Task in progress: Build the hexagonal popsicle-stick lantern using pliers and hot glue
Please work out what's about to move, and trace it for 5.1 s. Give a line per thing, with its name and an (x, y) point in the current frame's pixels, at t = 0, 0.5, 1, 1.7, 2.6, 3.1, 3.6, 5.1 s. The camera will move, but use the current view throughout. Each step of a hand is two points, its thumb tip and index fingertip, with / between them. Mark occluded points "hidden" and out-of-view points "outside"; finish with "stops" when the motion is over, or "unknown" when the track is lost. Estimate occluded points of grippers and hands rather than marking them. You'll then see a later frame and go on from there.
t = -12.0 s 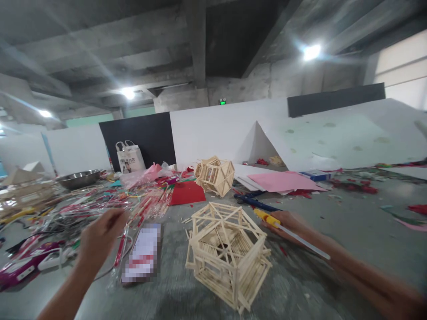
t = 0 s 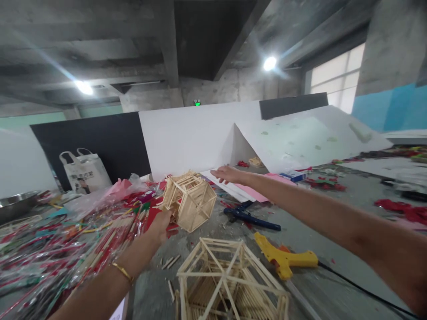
finished hexagonal stick lantern with roof: (189, 201) (195, 197) (235, 175) (279, 164) (249, 162) (199, 184) (195, 193) (183, 209)
left hand: (177, 209)/(178, 213) (180, 209)/(184, 210) (205, 206)/(209, 204) (221, 205)/(224, 201) (207, 196)/(217, 195) (183, 198)/(186, 197) (183, 194)/(181, 197) (55, 288)/(43, 309)

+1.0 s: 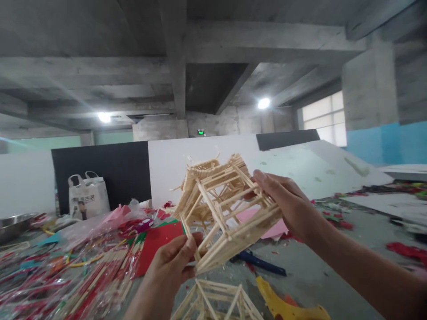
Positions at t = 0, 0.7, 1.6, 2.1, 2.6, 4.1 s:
finished hexagonal stick lantern with roof: (223, 212) (249, 208) (232, 203) (196, 215) (192, 224) (179, 241)
left hand: (199, 239)/(204, 237) (211, 239)/(216, 235) (201, 229)/(211, 228) (180, 229)/(183, 228) (180, 225)/(179, 228) outside
right hand: (258, 176)/(250, 199) (298, 177)/(290, 204) (265, 176)/(269, 199) unknown

